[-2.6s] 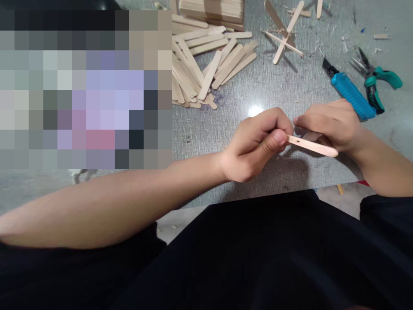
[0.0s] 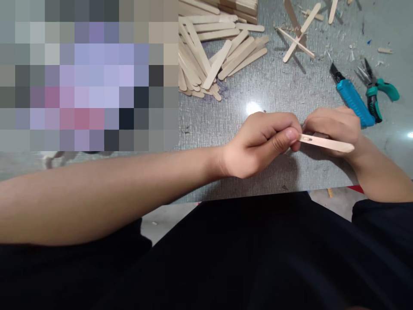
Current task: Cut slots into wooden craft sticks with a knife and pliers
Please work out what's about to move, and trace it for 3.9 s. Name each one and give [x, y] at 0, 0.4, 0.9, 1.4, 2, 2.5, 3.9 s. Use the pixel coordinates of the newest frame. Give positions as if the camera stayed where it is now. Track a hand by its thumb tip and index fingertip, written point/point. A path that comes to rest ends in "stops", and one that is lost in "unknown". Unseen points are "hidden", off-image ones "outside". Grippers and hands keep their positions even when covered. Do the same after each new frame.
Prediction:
slotted wooden craft stick: [318, 141] [314, 136] [315, 140] [317, 139] [316, 136] [316, 143] [318, 159]
small pink-handled knife: [321, 135] hidden hidden hidden hidden [321, 137] [320, 149]
left hand: [321, 135]/[290, 156] [319, 137]/[287, 156] [300, 135]/[288, 160] [315, 137]/[289, 157] [316, 137]/[288, 156] [307, 140]/[290, 160] [334, 156]/[291, 167]
right hand: [307, 139]/[303, 137] [306, 136]/[303, 141] [306, 141]/[300, 146] [306, 141]/[300, 143] [309, 139]/[303, 141] [300, 142]/[302, 141] [306, 151]/[298, 150]

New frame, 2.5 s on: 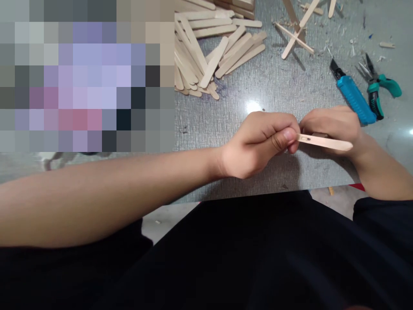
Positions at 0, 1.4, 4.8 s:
slotted wooden craft stick: [316, 141] [318, 158] [323, 118]
small pink-handled knife: [321, 135] [320, 147] [327, 127]
left hand: [307, 138]/[290, 159] [334, 155]/[290, 166] [299, 115]/[300, 102]
right hand: [300, 141]/[302, 139] [306, 149]/[298, 149] [321, 125]/[304, 130]

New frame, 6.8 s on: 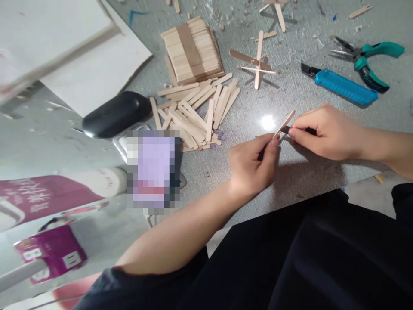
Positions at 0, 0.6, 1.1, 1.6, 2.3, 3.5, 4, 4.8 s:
small pink-handled knife: [303, 131] [300, 128] [299, 128] [296, 134] [298, 129] [296, 129] [290, 137] [299, 123]
left hand: [280, 137]/[284, 147] [276, 131]/[281, 140] [278, 130]/[281, 142] [279, 131]/[285, 143] [278, 133]/[287, 141] [280, 133]/[282, 138] stops
right hand: [285, 133]/[310, 144] [283, 136]/[297, 149] [278, 135]/[293, 148] [279, 139]/[295, 153] [275, 133]/[293, 151] [281, 132]/[291, 149] [283, 140]/[287, 148] [291, 124]/[293, 129]

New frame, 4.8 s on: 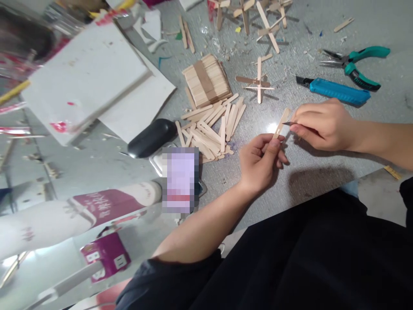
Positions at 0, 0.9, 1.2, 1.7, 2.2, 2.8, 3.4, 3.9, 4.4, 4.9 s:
slotted wooden craft stick: [281, 126] [279, 129] [279, 131] [285, 133] [288, 137] [287, 140] [295, 146] [292, 138] [293, 142] [291, 141]
small pink-handled knife: [299, 127] [298, 129] [294, 134] [297, 138] [296, 143] hidden hidden hidden hidden hidden
left hand: [284, 135]/[284, 142] [272, 135]/[282, 145] [273, 137]/[278, 153] [284, 141]/[285, 164] [285, 141]/[284, 167] [285, 142]/[286, 168] [294, 152]/[288, 166] [292, 149]/[288, 164] [291, 150]/[286, 166] [290, 149]/[285, 166]
right hand: [292, 129]/[294, 132] [289, 131]/[295, 138] [291, 139]/[290, 142] [294, 145]/[289, 149] [291, 152]/[291, 159] [293, 152]/[289, 158] [298, 154]/[301, 160] [297, 145]/[294, 150] [295, 153]/[295, 159] [294, 153]/[290, 157]

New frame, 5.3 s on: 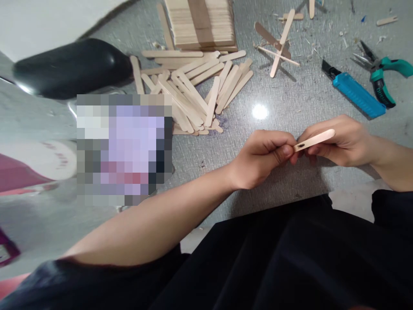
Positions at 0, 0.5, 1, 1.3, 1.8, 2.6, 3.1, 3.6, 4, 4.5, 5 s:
slotted wooden craft stick: [309, 142] [310, 146] [312, 155] [310, 148] [309, 142] [311, 147] [310, 151] [309, 146] [308, 138] [301, 122] [294, 115]
small pink-handled knife: hidden hidden hidden hidden hidden hidden hidden hidden [307, 136] [308, 120] [330, 110]
left hand: [316, 158]/[289, 169] [314, 159]/[290, 169] [315, 159]/[293, 170] [313, 150]/[290, 167] [307, 146]/[291, 163] [312, 149]/[293, 166] [316, 154]/[290, 169] [314, 147]/[290, 167] [311, 143]/[288, 163] [292, 128]/[294, 147] [291, 123]/[290, 138]
right hand: [304, 158]/[298, 162] [313, 162]/[313, 164] [311, 155]/[305, 159] [306, 153]/[304, 151] [310, 148]/[302, 147] [314, 152]/[305, 152] [310, 154]/[305, 153] [305, 150]/[297, 150] [307, 146]/[295, 146] [301, 117]/[304, 119] [328, 72]/[331, 79]

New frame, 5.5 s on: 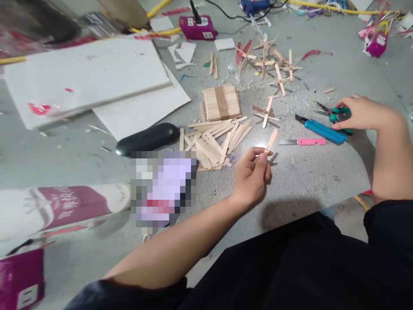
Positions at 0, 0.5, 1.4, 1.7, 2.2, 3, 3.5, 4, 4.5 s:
slotted wooden craft stick: [271, 142] [279, 155] [272, 158] [272, 159] [274, 160] [272, 157] [272, 157] [274, 160] [266, 163]
teal-handled needle-nose pliers: [336, 115] [326, 124] [299, 152] [298, 153] [298, 153] [299, 152] [300, 153] [300, 155] [295, 156]
left hand: [269, 147]/[269, 158] [268, 155]/[271, 164] [262, 154]/[264, 164] [263, 155]/[265, 166] [266, 155]/[267, 167] [270, 153]/[262, 161] [270, 152]/[263, 162] [266, 149]/[265, 166] [263, 146]/[261, 166]

